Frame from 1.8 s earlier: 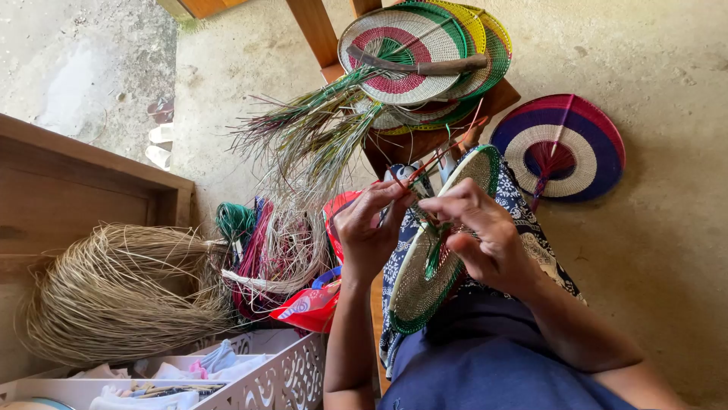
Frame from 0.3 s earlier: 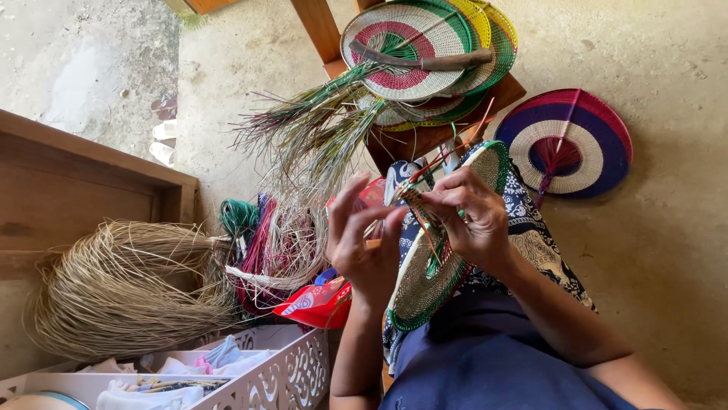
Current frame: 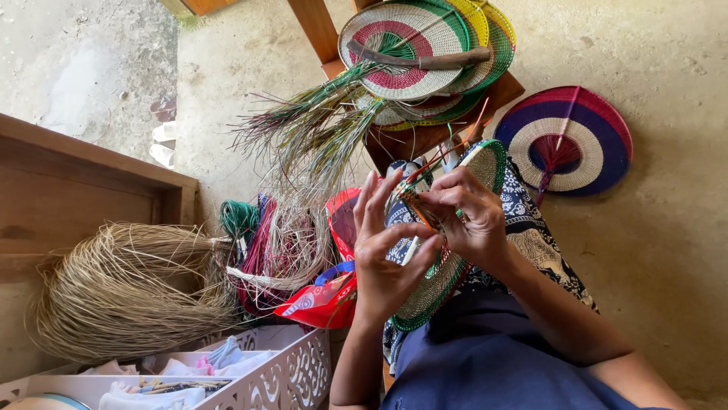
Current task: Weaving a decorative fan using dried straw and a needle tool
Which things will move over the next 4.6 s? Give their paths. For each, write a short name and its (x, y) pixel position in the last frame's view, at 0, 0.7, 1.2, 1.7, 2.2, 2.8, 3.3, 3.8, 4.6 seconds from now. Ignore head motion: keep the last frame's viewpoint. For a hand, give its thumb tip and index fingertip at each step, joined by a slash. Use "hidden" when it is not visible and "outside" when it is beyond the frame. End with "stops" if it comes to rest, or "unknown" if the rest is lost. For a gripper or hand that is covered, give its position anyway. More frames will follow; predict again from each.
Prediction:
green-rimmed woven fan with orange strands: (446, 239) (445, 238) (442, 237) (442, 237) (444, 238) (443, 238) (447, 240) (444, 236) (440, 206)
left hand: (442, 231)/(432, 231) (407, 200)/(397, 208) (404, 197)/(397, 206) (405, 196)/(397, 202) (413, 201)/(410, 208) (414, 201)/(410, 207) (424, 213)/(414, 193) (425, 216)/(413, 198) (448, 219)/(431, 202)
right hand: (424, 200)/(416, 196) (425, 197)/(417, 201) (426, 202)/(418, 199) (415, 216)/(415, 200) (415, 213)/(422, 212) (433, 228)/(434, 233) (425, 227)/(428, 236) (426, 237)/(436, 204) (435, 209)/(430, 209)

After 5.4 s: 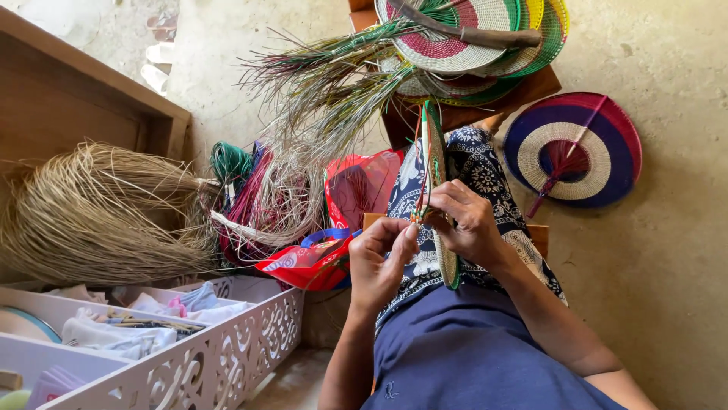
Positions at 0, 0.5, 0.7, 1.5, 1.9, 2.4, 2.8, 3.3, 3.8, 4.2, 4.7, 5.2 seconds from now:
green-rimmed woven fan with orange strands: (437, 196) (436, 196) (438, 194) (444, 193) (445, 195) (450, 197) (450, 193) (459, 184) (443, 186) (443, 188) (450, 190) (455, 190)
left hand: (414, 230)/(417, 237) (419, 231)/(416, 239) (423, 233)/(419, 236) (427, 233)/(423, 242) (427, 231)/(423, 240) (437, 223)/(432, 239) (443, 235)/(442, 251) (467, 328)/(443, 337) (488, 333)/(482, 326) (436, 193)/(427, 156) (443, 187)/(448, 169) (448, 186)/(449, 167)
right hand: (419, 210)/(418, 206) (418, 210)/(417, 206) (419, 209)/(419, 205) (430, 197)/(432, 205) (426, 207)/(416, 208) (425, 191)/(440, 219) (425, 177)/(440, 209) (455, 136)/(450, 152) (437, 196)/(431, 195) (442, 188)/(436, 198) outside (453, 194)/(455, 175)

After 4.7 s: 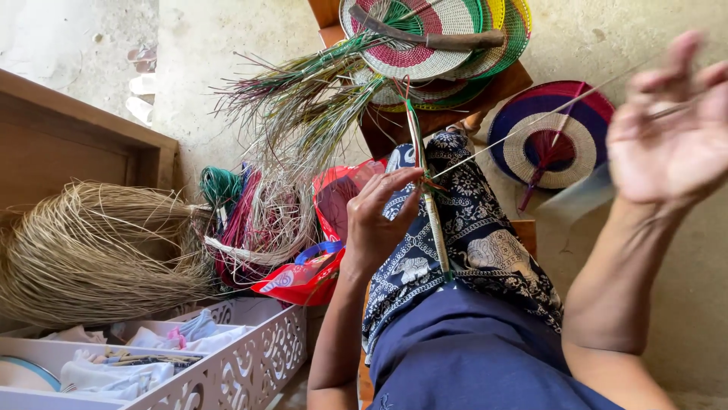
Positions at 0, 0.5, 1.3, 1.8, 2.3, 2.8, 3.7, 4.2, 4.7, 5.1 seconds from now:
green-rimmed woven fan with orange strands: (427, 191) (431, 190) (417, 189) (408, 198) (391, 167) (386, 173) (421, 183) (420, 168) stops
curved knife with wooden handle: (427, 41) (427, 41) (427, 41) (427, 41) (413, 21) (435, 19) (509, 143) (477, 175) (458, 183) (358, 241)
left hand: (420, 189)/(421, 171) (424, 187)/(422, 168) (407, 194)/(399, 181) (385, 212)/(374, 195) (388, 219)/(379, 195) (373, 205)/(381, 201) (426, 192)/(435, 186) (457, 183)/(462, 182) (470, 186)/(473, 184) (457, 166)/(453, 166)
right hand: outside (429, 195)/(428, 177) (470, 92)/(477, 103) (555, 34)/(548, 51) (442, 47)/(438, 33) (453, 30)/(447, 29) (549, 162)/(544, 179) (461, 218)/(487, 210) (491, 195)/(464, 199) (441, 244)/(448, 249)

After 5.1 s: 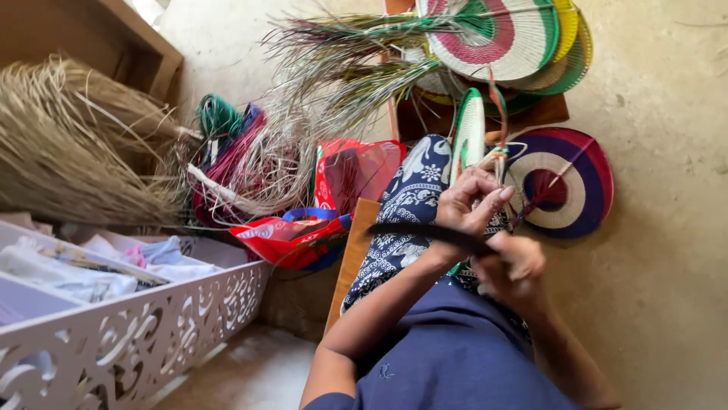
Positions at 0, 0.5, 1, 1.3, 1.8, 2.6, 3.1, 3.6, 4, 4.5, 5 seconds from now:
green-rimmed woven fan with orange strands: (469, 177) (461, 171) (461, 171) (461, 171) (457, 176) (535, 176) (482, 205) (485, 207) (482, 209) (489, 206) (485, 197)
curved knife with wooden handle: (466, 241) (416, 143) (404, 118) (397, 110) (542, 11) outside outside outside (727, 216) outside (671, 231)
left hand: (515, 188)/(509, 187) (442, 211)/(449, 215) (445, 225)/(449, 228) (444, 228)/(449, 230) (474, 183)/(453, 153) (541, 146)/(569, 117) (494, 190)/(532, 182) (409, 159)/(407, 138) (520, 191)/(519, 188) (529, 220)/(523, 220) (551, 224)/(550, 224)
right hand: (479, 259)/(478, 264) (377, 136)/(387, 140) (372, 110)/(369, 114) (361, 106)/(372, 104) (458, 28)/outside outside (718, 232)/(671, 246) (674, 228)/(638, 247) (652, 227)/(616, 242) (651, 231)/(620, 251) (560, 242)/(560, 249)

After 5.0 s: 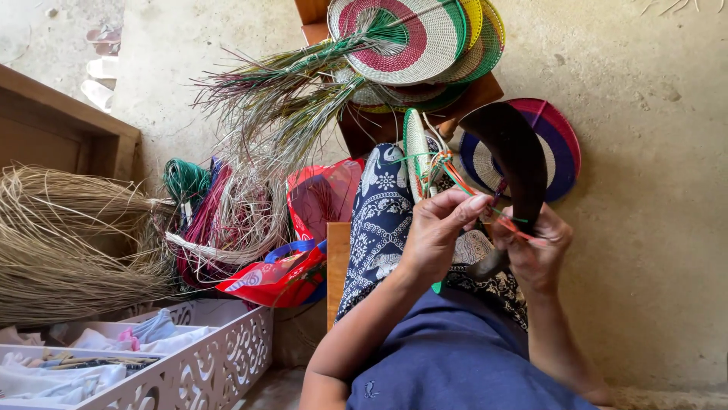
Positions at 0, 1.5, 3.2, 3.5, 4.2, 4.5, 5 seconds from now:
green-rimmed woven fan with orange strands: (425, 194) (397, 194) (397, 194) (397, 194) (397, 194) (397, 194) (414, 200)
curved knife with wooden handle: (524, 196) (209, 219) hidden (408, 37) (396, 61) stops
left hand: (482, 204)/(483, 204) (459, 249)/(473, 241) (416, 256)/(422, 247) (382, 244)/(381, 234) (405, 234)/(381, 191) (386, 214)/(382, 186) (424, 188)/(428, 162)
right hand: (498, 218)/(503, 225) (323, 175)/(355, 164) unknown

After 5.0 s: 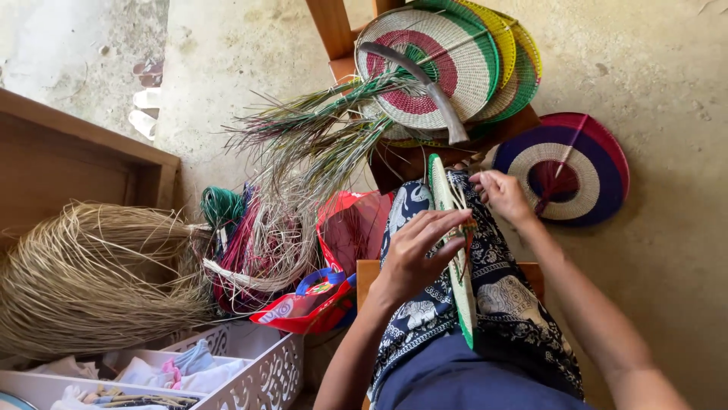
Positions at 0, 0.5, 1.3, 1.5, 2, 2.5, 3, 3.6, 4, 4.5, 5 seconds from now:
green-rimmed woven fan with orange strands: (453, 251) (451, 275) (434, 265) (433, 267) (430, 266) (431, 266) (427, 262) stops
left hand: (463, 236)/(467, 212) (421, 190)/(422, 173) (396, 169)/(399, 164) (396, 170)/(399, 164) (396, 170)/(398, 165) (392, 172)/(394, 166) (376, 168)/(384, 172) (396, 196)/(394, 192) (379, 164)/(375, 164) (378, 160)/(375, 163) (393, 163)/(387, 161)
right hand: (482, 175)/(472, 179) (478, 177)/(469, 174) (417, 181)/(406, 168) (416, 181)/(405, 170) (413, 178)/(401, 169) (405, 176)/(401, 173) (398, 174)/(396, 171) (396, 174)/(393, 170) (394, 174)/(389, 170) (395, 171)/(392, 170) (395, 179)/(403, 171)

